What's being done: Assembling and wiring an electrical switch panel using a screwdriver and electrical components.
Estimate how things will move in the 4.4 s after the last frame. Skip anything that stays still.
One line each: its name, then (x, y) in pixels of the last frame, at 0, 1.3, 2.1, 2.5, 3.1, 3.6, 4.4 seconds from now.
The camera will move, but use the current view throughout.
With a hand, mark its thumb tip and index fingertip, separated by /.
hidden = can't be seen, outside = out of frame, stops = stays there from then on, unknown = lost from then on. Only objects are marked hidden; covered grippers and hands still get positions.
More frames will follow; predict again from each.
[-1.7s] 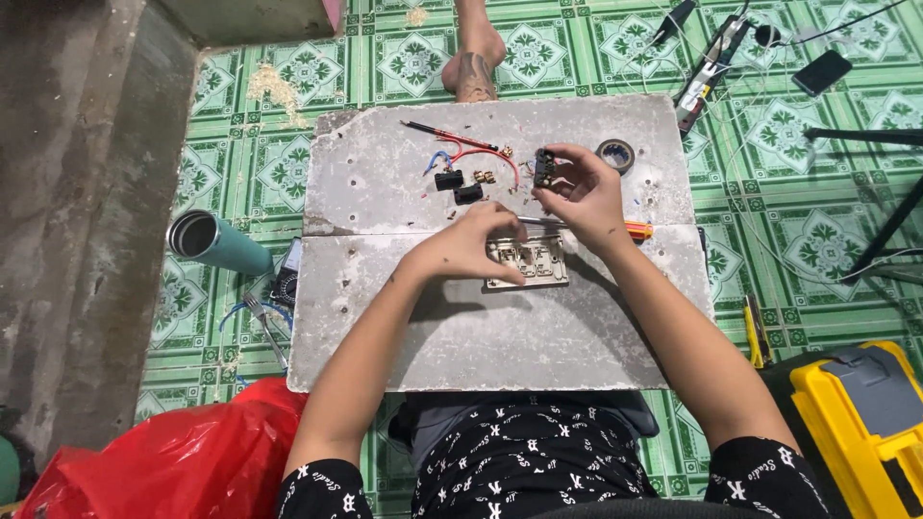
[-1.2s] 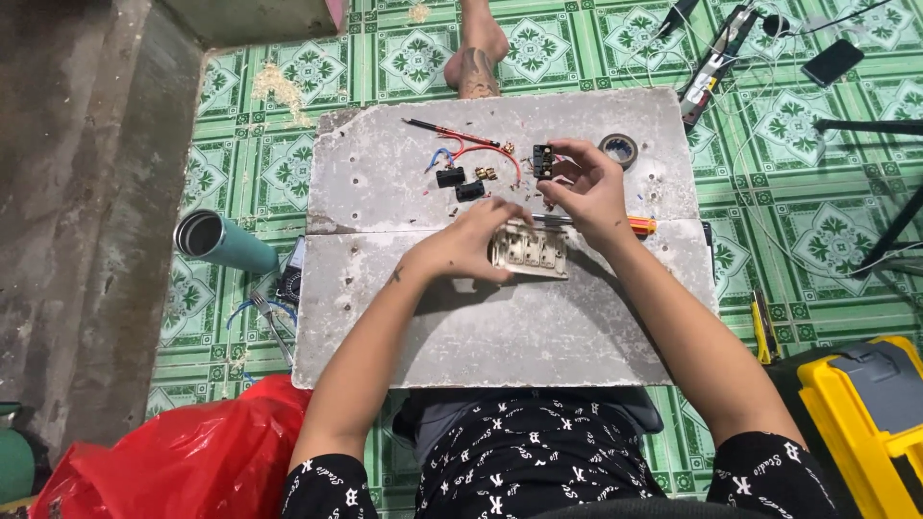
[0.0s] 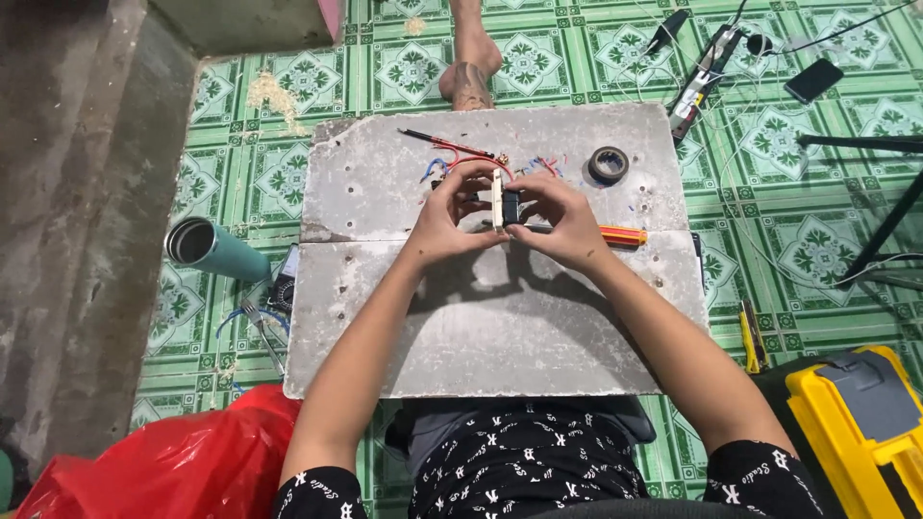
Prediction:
white switch panel plate: (498, 200) (499, 211) (504, 274) (506, 273) (515, 272) stops
black switch module: (511, 206) (512, 215) (498, 272) stops
left hand: (508, 241)/(495, 164) (515, 249)/(511, 177) (449, 167)/(461, 159) (404, 158)/(423, 151) (381, 184)/(363, 202) (320, 146)/(364, 197) (370, 147)/(358, 119)
right hand: (505, 227)/(507, 181) (504, 234)/(516, 192) (501, 289)/(498, 261) (494, 289)/(497, 266) (492, 246)/(517, 258) (560, 188)/(561, 230) (585, 178)/(553, 168)

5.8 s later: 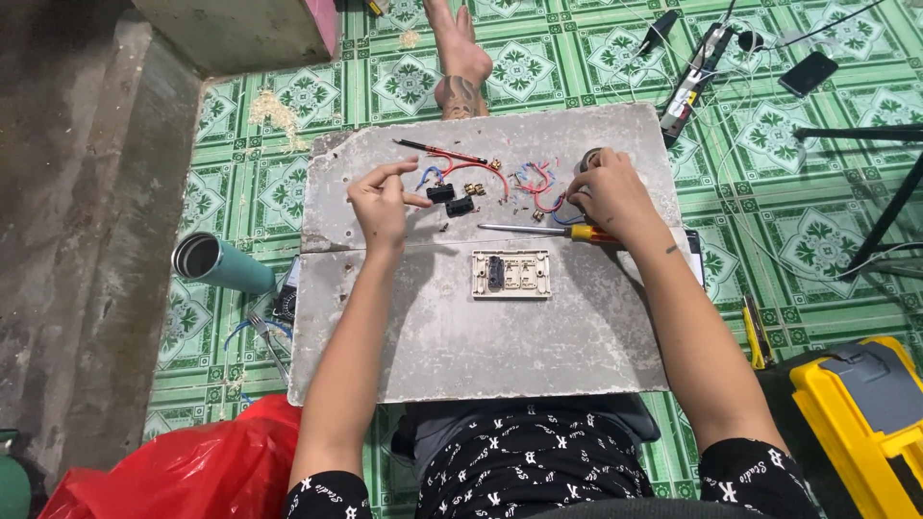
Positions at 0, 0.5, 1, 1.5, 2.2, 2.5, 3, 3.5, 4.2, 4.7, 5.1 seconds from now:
black switch module: (440, 193) (440, 193) (440, 193) (440, 193) (440, 193) (440, 193) (440, 193) (442, 193) (437, 193) (392, 167) (395, 190)
black switch module: (459, 206) (459, 206) (459, 206) (459, 206) (458, 206) (447, 188) (408, 186) hidden hidden (418, 187) (418, 187)
screwdriver with yellow and red handle: (568, 232) (568, 232) (568, 232) (568, 232) (568, 232) (561, 232) (568, 234) (575, 203) (596, 208) stops
left hand: (399, 188)/(419, 169) (429, 195)/(452, 189) (437, 201)/(460, 198) (449, 210)/(471, 209) (462, 214)/(463, 200) (451, 193)/(455, 185) (411, 188)/(414, 179) (437, 202)/(436, 191) (441, 203)/(435, 192) (394, 173)/(390, 166) (392, 191)/(389, 188)
right hand: (577, 199)/(573, 194) (574, 197)/(574, 194) (524, 216)/(522, 212) (509, 239)/(511, 223) (552, 214)/(550, 207) (547, 238)/(549, 231) (556, 242)/(566, 231) (569, 213)/(577, 211) (600, 206)/(606, 209) (567, 199)/(565, 191) (563, 206)/(562, 197)

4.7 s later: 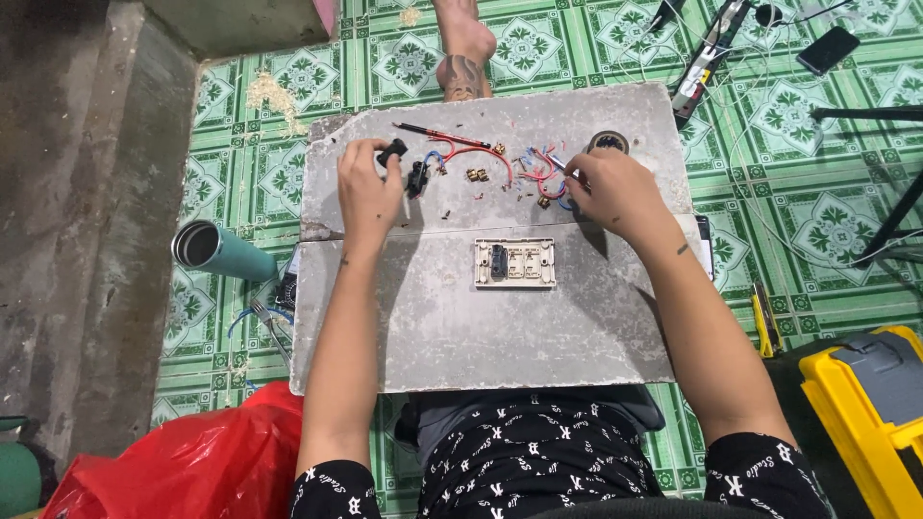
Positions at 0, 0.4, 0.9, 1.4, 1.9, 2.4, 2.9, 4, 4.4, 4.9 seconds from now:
white switch panel plate: (515, 262) (515, 262) (515, 262) (515, 262) (515, 262) (515, 262) (515, 262) (520, 263) (532, 306) (532, 311)
black switch module: (499, 261) (499, 261) (499, 261) (499, 261) (499, 261) (499, 261) (499, 261) (498, 264) (511, 304) (516, 313)
black switch module: (391, 151) (395, 175) stops
screwdriver with yellow and red handle: (600, 193) (604, 197) (609, 202) stops
left hand: (393, 157)/(390, 151) (391, 176)/(389, 173) (438, 209)/(452, 207) (448, 208)/(454, 208) (474, 207)/(468, 186) (459, 202)/(459, 190) (470, 207)/(469, 200) (505, 292)/(504, 252) (507, 331)/(526, 273) (514, 338)/(503, 284)
right hand: (573, 184)/(570, 175) (568, 191)/(567, 182) (552, 189)/(552, 185) (542, 200)/(542, 195) (543, 204)/(542, 198) (553, 196)/(549, 189) (614, 187)/(608, 177) (610, 296)/(610, 274) (545, 337)/(539, 293) (550, 338)/(544, 309)

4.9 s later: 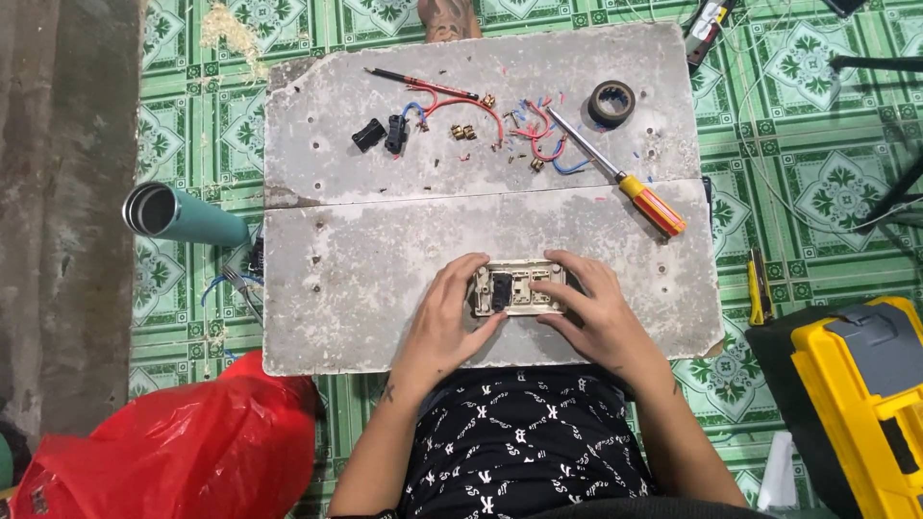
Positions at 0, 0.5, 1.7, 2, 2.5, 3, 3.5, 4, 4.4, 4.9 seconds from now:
white switch panel plate: (519, 288) (515, 283) (513, 281) (510, 282) (498, 283) (498, 287) (497, 284) (496, 285) (500, 286) (506, 286)
left hand: (499, 318)/(487, 260) (490, 311)/(475, 248) (492, 301)/(486, 262) (484, 303)/(485, 262) (478, 309)/(485, 264) (475, 318)/(472, 265) (478, 316)/(477, 281) stops
right hand: (538, 317)/(532, 287) (536, 310)/(529, 282) (529, 312)/(525, 284) (526, 315)/(522, 286) (490, 309)/(484, 283) (494, 305)/(483, 281) (493, 303)/(484, 283) (487, 304)/(486, 282) (498, 294)/(498, 273) (551, 180)/(549, 153)

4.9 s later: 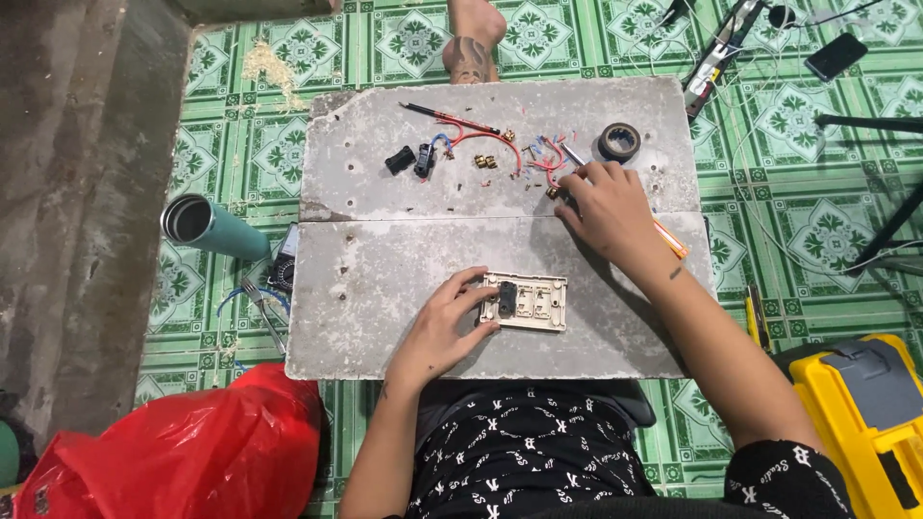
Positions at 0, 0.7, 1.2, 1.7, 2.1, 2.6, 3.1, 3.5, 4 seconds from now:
black switch module: (399, 160) (399, 160) (399, 161) (376, 139) (399, 159) (395, 165) (391, 147) hidden hidden
black switch module: (424, 160) (424, 160) (424, 160) (424, 160) (424, 160) (416, 158) (397, 163) (430, 171) (427, 173)
left hand: (496, 328)/(500, 292) (498, 341)/(499, 291) (398, 173)/(392, 146) (369, 153)/(371, 145) (412, 165)/(403, 151) (412, 162)/(403, 169) (371, 143)/(378, 149) (414, 156)/(415, 165) (415, 162)/(415, 167)

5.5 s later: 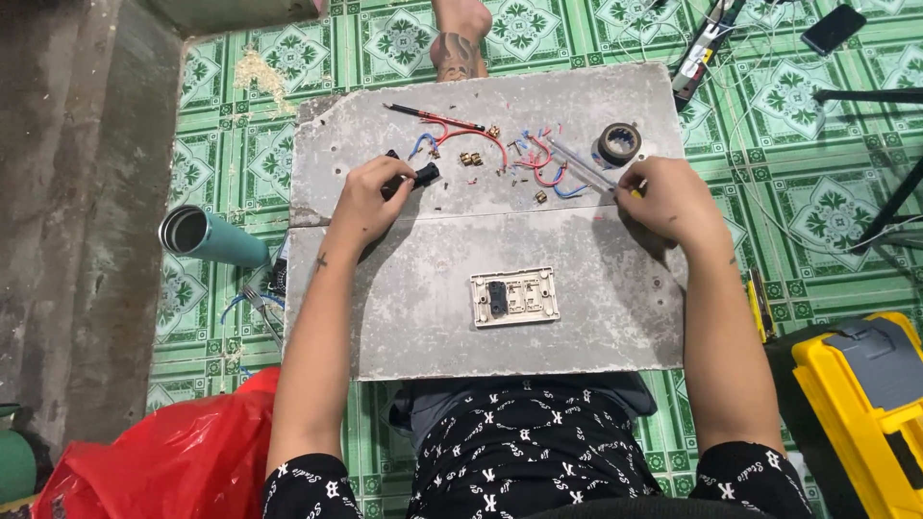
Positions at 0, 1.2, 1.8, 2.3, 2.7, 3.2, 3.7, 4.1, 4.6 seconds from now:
right hand: (620, 195)/(623, 191) (616, 177)/(611, 161) (570, 196)/(567, 177) (557, 178)/(552, 167) (542, 170)/(540, 170) (546, 174)/(541, 174) (544, 168)/(547, 164) (544, 175)/(543, 173) (549, 176)/(548, 170)

